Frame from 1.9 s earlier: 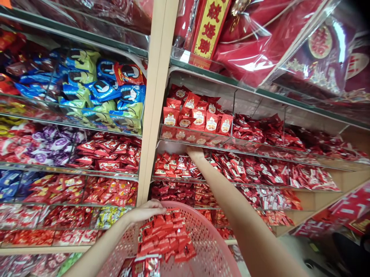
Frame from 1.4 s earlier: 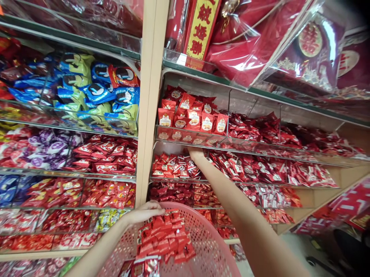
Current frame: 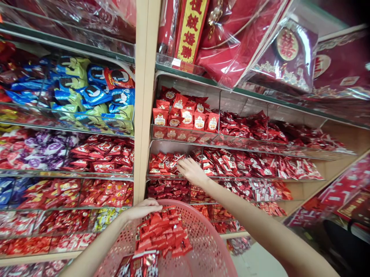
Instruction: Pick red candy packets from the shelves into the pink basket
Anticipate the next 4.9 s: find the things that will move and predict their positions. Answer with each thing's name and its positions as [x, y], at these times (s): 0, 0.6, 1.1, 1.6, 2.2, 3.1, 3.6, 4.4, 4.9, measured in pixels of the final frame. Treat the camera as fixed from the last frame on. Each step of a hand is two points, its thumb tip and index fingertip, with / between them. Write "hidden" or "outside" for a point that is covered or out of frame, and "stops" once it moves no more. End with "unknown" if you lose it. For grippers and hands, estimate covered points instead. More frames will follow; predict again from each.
pink plastic basket: [168, 248] [166, 250] [162, 263] [159, 265] [159, 264] [163, 259] [164, 254] [160, 264] [158, 264]
dark red candy packet with white ends: [178, 162] [177, 163] [155, 217] outside [165, 273] [165, 275] [165, 274] [165, 275] [166, 272]
dark red candy packet with white ends: hidden hidden hidden hidden hidden hidden [185, 168] [171, 222] [172, 255]
right hand: [180, 170]/[179, 169] [176, 164]/[173, 166] [169, 215]/[163, 221] [169, 265]/[171, 270] [173, 270]/[172, 275] [173, 216]/[175, 218] [183, 168]/[184, 171] [173, 208]/[175, 213] [166, 256]/[168, 257]

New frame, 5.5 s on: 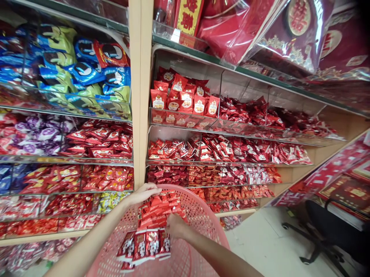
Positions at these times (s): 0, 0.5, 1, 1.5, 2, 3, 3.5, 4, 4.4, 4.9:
dark red candy packet with white ends: [161, 241] [152, 252] [148, 255] hidden hidden [153, 244] stops
dark red candy packet with white ends: hidden hidden hidden hidden hidden hidden [180, 151] [171, 188] [180, 239] [176, 238]

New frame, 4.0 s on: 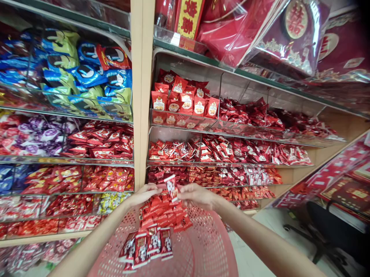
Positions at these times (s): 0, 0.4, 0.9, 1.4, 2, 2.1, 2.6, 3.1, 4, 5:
dark red candy packet with white ends: [171, 189] [181, 240] [176, 239] [175, 240] [172, 242] [172, 242] [169, 242] [171, 241] hidden hidden
dark red candy packet with white ends: hidden hidden hidden hidden [174, 149] [174, 149] [173, 147] [173, 175] [175, 236] [174, 239]
right hand: [177, 197]/[181, 200] [190, 250]/[190, 253] [185, 250]/[182, 257] unknown

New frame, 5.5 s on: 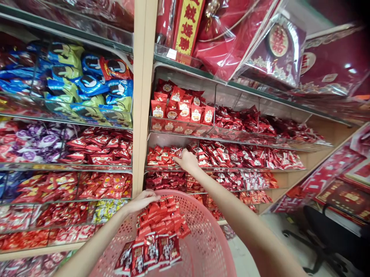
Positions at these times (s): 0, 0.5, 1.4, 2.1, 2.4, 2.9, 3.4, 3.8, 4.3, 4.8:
pink plastic basket: [162, 241] [163, 241] [158, 247] [158, 249] [158, 247] [162, 242] [163, 239] [163, 240] [161, 244] [159, 246]
dark red candy packet with white ends: hidden [175, 156] [174, 222] [158, 247] [155, 247] [151, 250] hidden hidden hidden hidden
dark red candy packet with white ends: hidden hidden hidden hidden hidden hidden [177, 153] [178, 152] [157, 182] [169, 239]
right hand: [174, 158]/[181, 156] [171, 160]/[177, 157] [177, 225]/[178, 219] [159, 245]/[163, 240] [157, 245]/[164, 240] [176, 160]/[178, 159] [180, 152]/[179, 151] [178, 154]/[180, 150] [159, 190]/[163, 184] [167, 246]/[173, 236]

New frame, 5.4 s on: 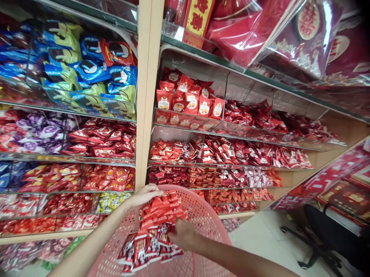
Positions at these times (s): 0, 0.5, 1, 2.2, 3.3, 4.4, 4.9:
pink plastic basket: [162, 237] [166, 232] [166, 222] [167, 225] [166, 231] [164, 236] [162, 242]
dark red candy packet with white ends: hidden hidden hidden hidden hidden [174, 146] [173, 193]
right hand: [170, 234]/[175, 228] [177, 169]/[180, 170] [172, 141]/[179, 136] [172, 152]/[176, 146] [173, 155]/[179, 147] [174, 149]/[175, 146] [178, 192]/[174, 189]

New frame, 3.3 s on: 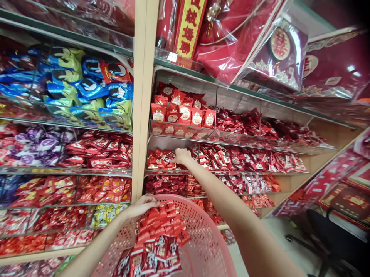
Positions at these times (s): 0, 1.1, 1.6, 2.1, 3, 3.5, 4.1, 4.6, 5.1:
pink plastic basket: [164, 245] [162, 250] [159, 256] [158, 257] [157, 258] [157, 258] [156, 261] [156, 264] [156, 266]
dark red candy packet with white ends: hidden [171, 154] [170, 203] [180, 246] [184, 248] [168, 246] [161, 253] hidden hidden
right hand: [170, 164]/[176, 155] [171, 157]/[172, 154] [174, 202]/[171, 199] [176, 245]/[177, 241] [178, 243]/[178, 241] [158, 247]/[159, 242] [155, 252]/[156, 235] outside/[151, 260] outside/[151, 255]

